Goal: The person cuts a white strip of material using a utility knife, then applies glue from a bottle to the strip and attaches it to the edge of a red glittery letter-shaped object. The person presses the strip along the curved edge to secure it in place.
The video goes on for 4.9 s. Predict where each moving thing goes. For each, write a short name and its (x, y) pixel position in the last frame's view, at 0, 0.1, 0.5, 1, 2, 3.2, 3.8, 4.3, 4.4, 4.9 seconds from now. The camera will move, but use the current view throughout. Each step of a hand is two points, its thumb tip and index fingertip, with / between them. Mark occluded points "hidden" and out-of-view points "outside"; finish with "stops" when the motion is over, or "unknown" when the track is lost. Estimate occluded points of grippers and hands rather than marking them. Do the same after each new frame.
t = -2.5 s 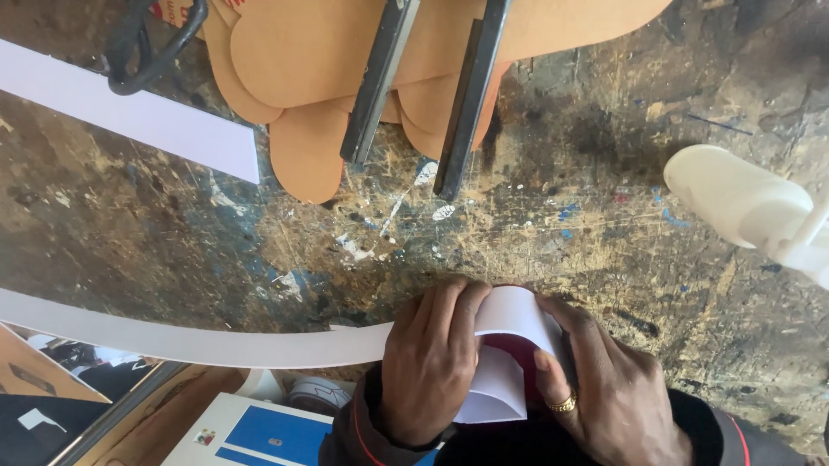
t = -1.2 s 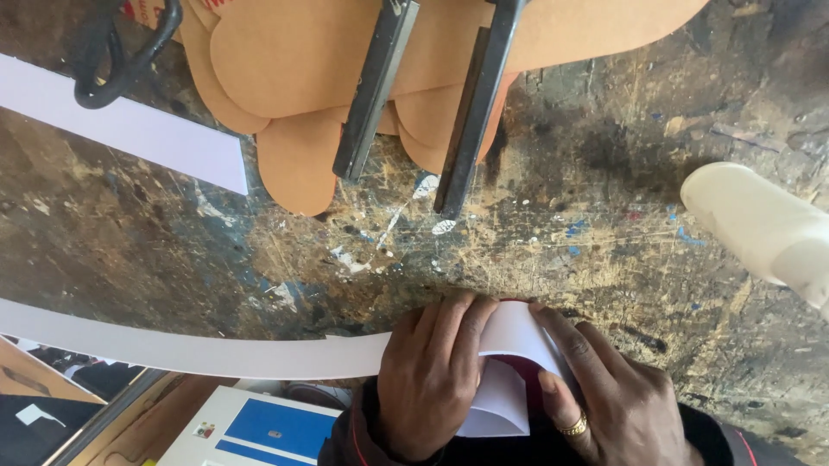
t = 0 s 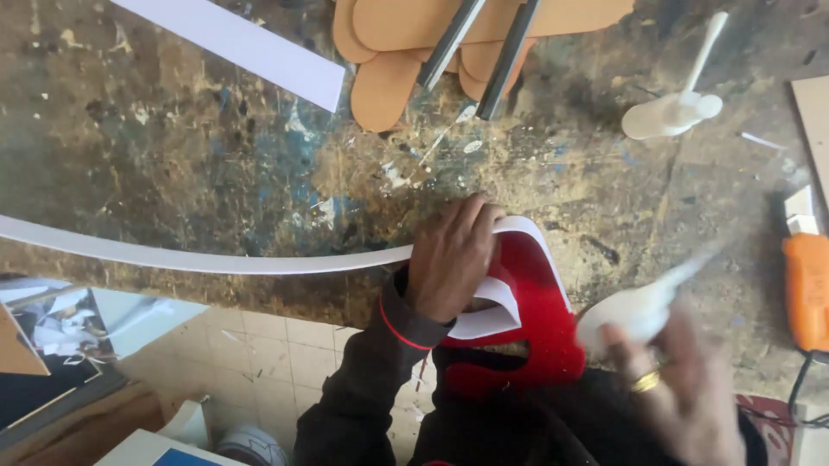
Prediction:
small white glue bottle with thin nozzle: (627, 317) (556, 351) (548, 320) (547, 315) (546, 315) (551, 319) (552, 325) (548, 318) (549, 317) (627, 292)
long curved white strip: (298, 265) (295, 266) (304, 267) (308, 272) (308, 273) (309, 272) (308, 271) (309, 268) (312, 269) (339, 260)
red glittery letter shape: (538, 317) (524, 309) (514, 306) (517, 303) (516, 308) (522, 310) (523, 311) (521, 309) (522, 306) (556, 318)
left hand: (494, 215)/(492, 223) (493, 217)/(493, 228) (496, 216)/(495, 224) (497, 220)/(494, 224) (495, 224)/(496, 223) (491, 226)/(496, 228) (492, 225)/(496, 226) (493, 226)/(498, 227) (494, 227)/(500, 227) (493, 228)/(511, 222)
right hand: (619, 325)/(616, 310) (547, 364)/(549, 356) (536, 320)/(537, 334) (536, 315)/(535, 339) (535, 315)/(533, 319) (541, 318)/(537, 342) (542, 321)/(533, 349) (538, 315)/(536, 360) (538, 316)/(534, 345) (614, 304)/(632, 295)

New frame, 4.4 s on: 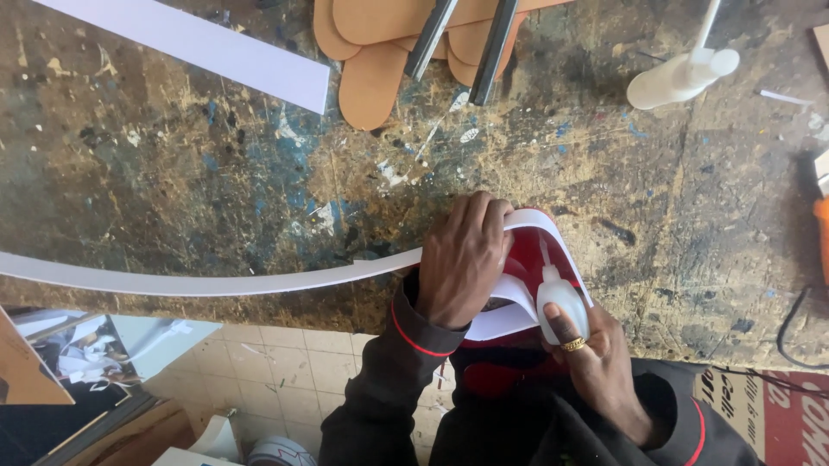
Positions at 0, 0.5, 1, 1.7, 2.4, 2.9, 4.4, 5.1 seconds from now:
small white glue bottle with thin nozzle: (561, 307) (644, 273) (695, 169) stops
long curved white strip: (311, 278) (335, 266) (346, 241) (356, 234) (355, 237) (358, 235) (363, 230) (317, 260)
red glittery letter shape: (531, 298) (568, 307) (565, 283) (567, 285) (556, 278) (555, 273) (557, 270) (566, 315)
left hand: (495, 218)/(500, 217) (494, 219)/(511, 211) (501, 226)/(513, 202) (527, 203)/(527, 197) (526, 196)/(529, 191) (522, 195)/(527, 189) (521, 194)/(527, 190) (512, 200)/(516, 196)
right hand: (549, 306)/(548, 337) (628, 287)/(647, 277) (592, 274)/(607, 239) (569, 260)/(577, 219) (574, 261)/(578, 222) (575, 261)/(578, 226) (579, 249)/(579, 223) (568, 227)/(582, 222)

